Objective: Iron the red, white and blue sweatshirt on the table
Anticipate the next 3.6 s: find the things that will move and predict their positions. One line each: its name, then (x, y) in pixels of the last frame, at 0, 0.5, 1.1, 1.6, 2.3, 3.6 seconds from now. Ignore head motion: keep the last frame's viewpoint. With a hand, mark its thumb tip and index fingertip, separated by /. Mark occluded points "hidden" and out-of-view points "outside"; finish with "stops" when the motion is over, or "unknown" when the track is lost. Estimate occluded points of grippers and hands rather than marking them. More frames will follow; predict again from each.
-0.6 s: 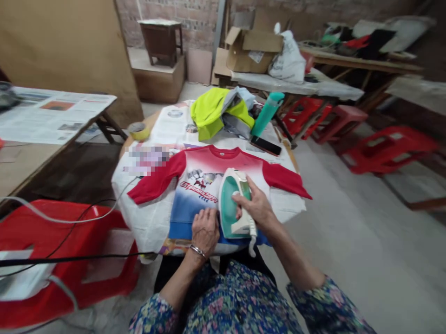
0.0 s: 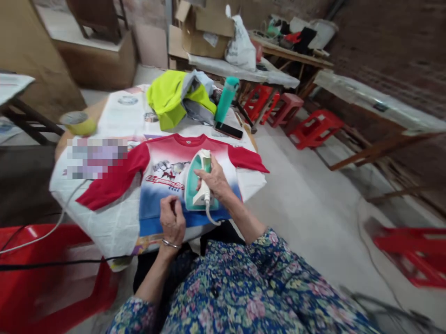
green and white iron: (200, 183) (201, 196) (210, 157) (206, 154) (189, 149) (210, 166)
left hand: (176, 202)/(177, 201) (213, 186)/(197, 170) (216, 147)/(212, 141) (211, 144)/(210, 138) (193, 139)/(191, 131) (218, 159)/(216, 150)
right hand: (187, 167)/(200, 153) (212, 169)/(211, 162) (217, 167)/(215, 157) (225, 169)/(227, 157) stops

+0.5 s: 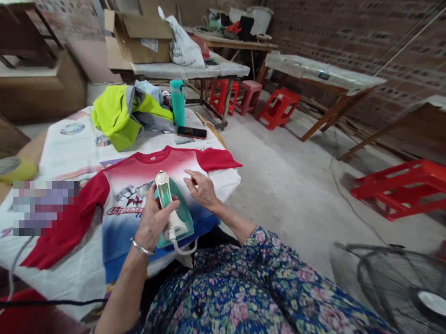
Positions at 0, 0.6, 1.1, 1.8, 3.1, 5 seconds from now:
green and white iron: (172, 211) (175, 167) (169, 166) (151, 166) (176, 176) (148, 237)
left hand: (179, 198)/(163, 184) (177, 156)/(174, 150) (171, 154)/(169, 149) (152, 154)/(146, 147) (182, 167)/(179, 158) (155, 226)/(140, 218)
right hand: (181, 178)/(180, 171) (189, 173)/(185, 164) (199, 172)/(199, 160) (200, 171)/(199, 160) (201, 174)/(196, 162) (199, 167)/(194, 159)

